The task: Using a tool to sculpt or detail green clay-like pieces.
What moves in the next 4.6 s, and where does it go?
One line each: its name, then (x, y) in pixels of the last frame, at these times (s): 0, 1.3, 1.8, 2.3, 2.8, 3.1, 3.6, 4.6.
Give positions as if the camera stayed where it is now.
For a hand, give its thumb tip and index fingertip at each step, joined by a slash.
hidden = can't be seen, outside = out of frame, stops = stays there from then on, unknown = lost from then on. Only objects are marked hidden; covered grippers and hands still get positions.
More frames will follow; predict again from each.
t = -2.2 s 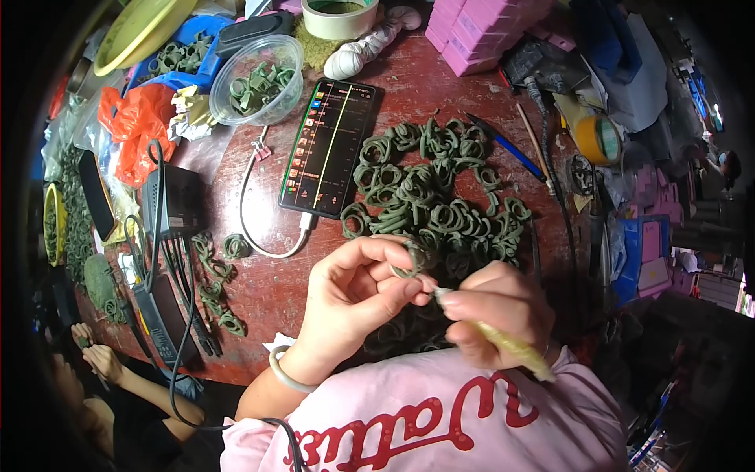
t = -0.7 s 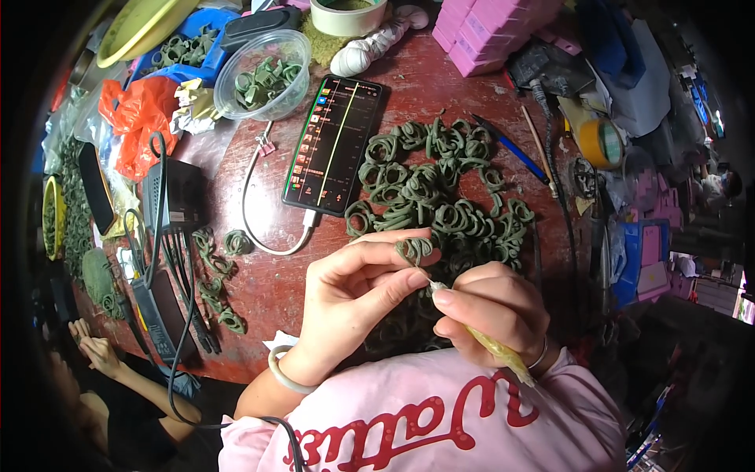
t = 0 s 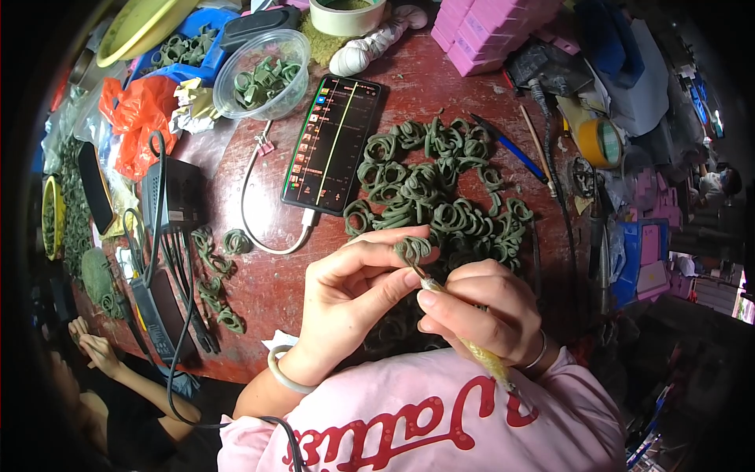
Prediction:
green wax ring model: (412, 250) (391, 265) (386, 235) stops
yellow-wrapped carving tool: (470, 340) (593, 260) (608, 252) (520, 275) (510, 277) stops
dark soldering iron: (597, 231) hidden (609, 214) (477, 260) (465, 263) stops
left hand: (411, 282)/(412, 263) (392, 288)/(371, 247) (391, 262)/(366, 219) (393, 260)/(365, 223) stops
right hand: (416, 325)/(425, 300) (572, 232)/(577, 212) (593, 222)/(612, 212) (461, 281)/(488, 243) (455, 283)/(481, 248) (452, 282)/(480, 248) unknown

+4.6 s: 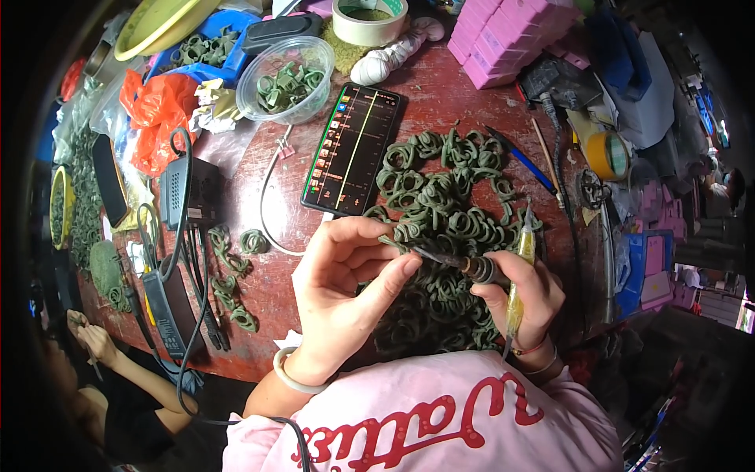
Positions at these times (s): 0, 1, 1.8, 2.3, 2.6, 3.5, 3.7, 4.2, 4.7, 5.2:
green wax ring model: (402, 237) (403, 239) (404, 240) (404, 240) (403, 239) (411, 246) (410, 243) (393, 239) (397, 242) (421, 249)
yellow-wrapped carving tool: (520, 283) (521, 283) hidden hidden hidden (527, 282) (530, 280) (537, 279) (544, 279) (534, 230)
dark soldering iron: (475, 268) (477, 269) hidden hidden hidden (487, 269) (493, 264) (502, 258) (512, 251) (579, 231)
left hand: (407, 266)/(379, 230) (411, 269)/(380, 233) (413, 265)/(381, 232) (412, 266)/(382, 230) (411, 264)/(379, 231) (411, 270)/(395, 229) (409, 268)/(394, 228) (401, 261)/(387, 219) (401, 263)/(390, 223) (418, 271)/(412, 245)

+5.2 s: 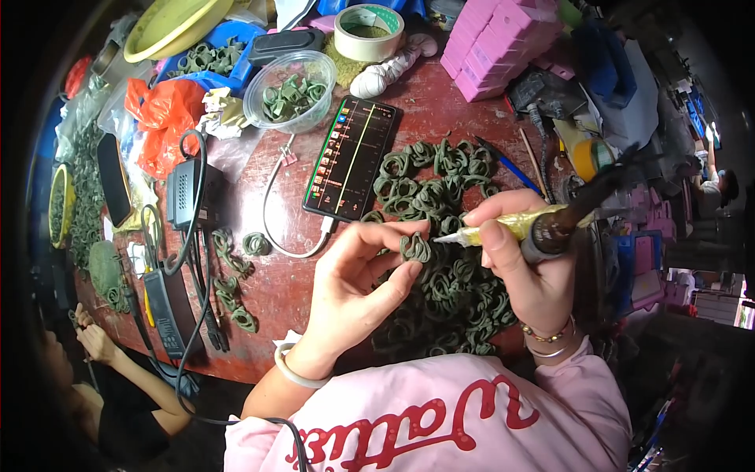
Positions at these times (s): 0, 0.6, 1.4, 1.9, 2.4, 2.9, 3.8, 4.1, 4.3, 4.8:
green wax ring model: (415, 248) (414, 264) (416, 257) (410, 252) (385, 234) (380, 223) (377, 222) (383, 227) (387, 227) (384, 237)
yellow-wrapped carving tool: (519, 225) (519, 228) (501, 245) (493, 261) (560, 255) (528, 252) (515, 255) stops
dark soldering iron: (560, 224) (525, 239) (459, 284) (445, 302) (545, 254) (495, 233) (475, 240) (474, 243) (476, 245) (475, 251)
left hand: (413, 269)/(407, 245) (421, 285)/(417, 267) (420, 275)/(402, 265) (415, 269)/(394, 261) (395, 254)/(380, 249) (391, 244)/(384, 228) (379, 244)/(378, 222) (387, 250)/(378, 227) (390, 251)/(370, 214) (397, 257)/(368, 226)
right hand: (478, 230)/(474, 225) (457, 247)/(455, 235) (435, 257)/(438, 250) (427, 265)/(434, 254) (490, 253)/(508, 218) (482, 257)/(501, 218) (468, 260)/(490, 230) (467, 262)/(490, 231) (467, 263)/(490, 231) (466, 270)/(490, 234)

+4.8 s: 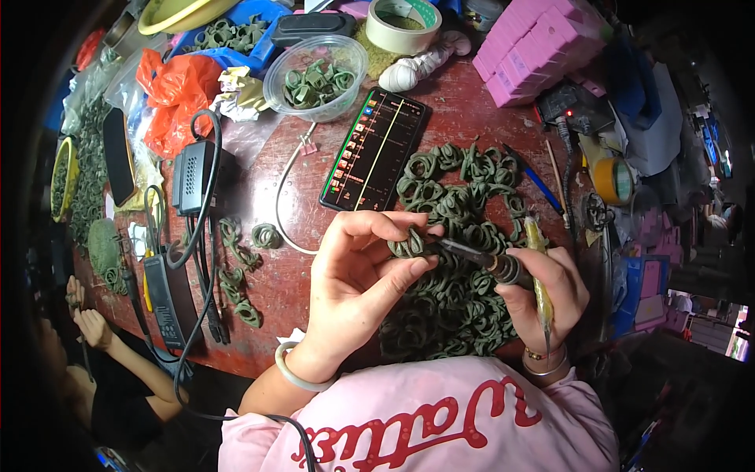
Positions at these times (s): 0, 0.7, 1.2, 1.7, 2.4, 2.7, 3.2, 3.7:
dark soldering iron: (499, 265) (491, 270) (504, 266) (504, 266) (491, 270) (486, 268) (482, 265) hidden
left hand: (422, 266)/(394, 231) (418, 265)/(392, 229) (403, 249)/(405, 207) (393, 250)/(409, 213) (391, 244)/(384, 224) (391, 241)/(381, 223) stops

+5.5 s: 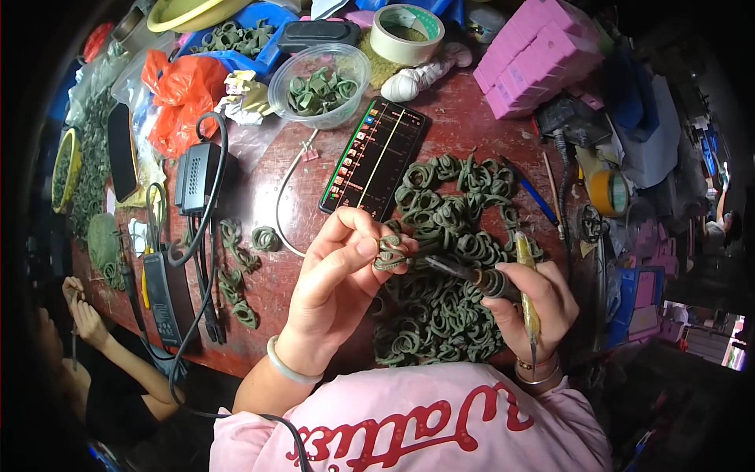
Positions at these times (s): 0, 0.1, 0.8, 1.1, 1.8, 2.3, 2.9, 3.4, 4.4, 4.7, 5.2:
green wax ring model: (390, 253) (391, 253) (389, 253) (390, 254) (389, 253) (404, 250) stops
left hand: (363, 242)/(367, 231) (365, 243)/(366, 233) (366, 246)/(365, 232) (366, 250)/(365, 233) (366, 249)/(363, 232) (383, 247)/(377, 230) (382, 251)/(380, 231) (382, 252)/(379, 232) (376, 246)/(377, 234) (375, 246)/(378, 234) (382, 244)/(377, 231)

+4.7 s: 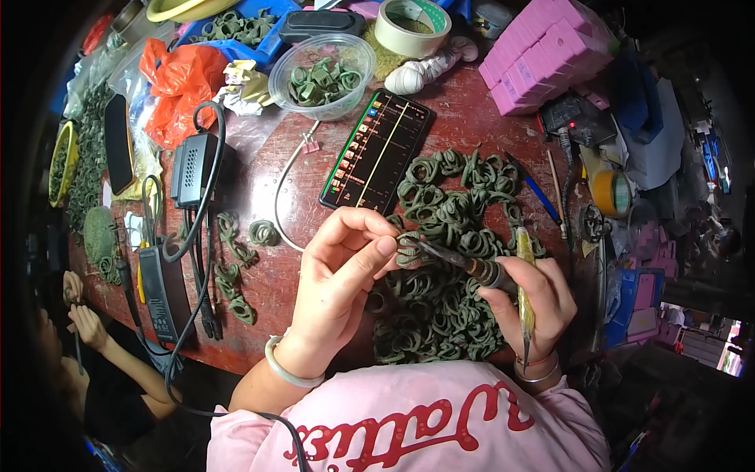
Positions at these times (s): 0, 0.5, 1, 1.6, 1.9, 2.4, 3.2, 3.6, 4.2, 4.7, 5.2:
green wax ring model: (409, 250) (406, 249) (401, 243) (402, 247) (401, 247) (404, 238) (400, 236) (399, 233) (398, 232) (404, 249) (439, 278)
yellow-wrapped carving tool: (525, 289) (525, 289) (530, 289) (526, 289) (526, 289) (535, 289) (531, 292) (524, 292) (528, 292) (535, 289) (543, 292)
dark soldering iron: (480, 270) (480, 270) (486, 270) (480, 270) (481, 270) (494, 272) (487, 279) (478, 279) (482, 277) (495, 273) (574, 312)
left hand: (377, 242)/(381, 230) (385, 240)/(380, 226) (373, 236)/(376, 225) (374, 235)/(379, 227) (374, 234)/(380, 227) (381, 244)/(385, 223) (397, 261)/(375, 222) (393, 259)/(373, 220) (389, 254)/(370, 219) (390, 244)/(386, 226) (434, 280)/(442, 255)
right hand: (474, 290)/(505, 259) (474, 289)/(505, 259) (477, 288)/(509, 259) (474, 292)/(505, 261) (475, 291)/(505, 260) (483, 289)/(515, 260) (478, 297)/(509, 264) (473, 297)/(502, 265) (475, 297)/(505, 264) (483, 293)/(512, 259) (502, 304)/(509, 278)

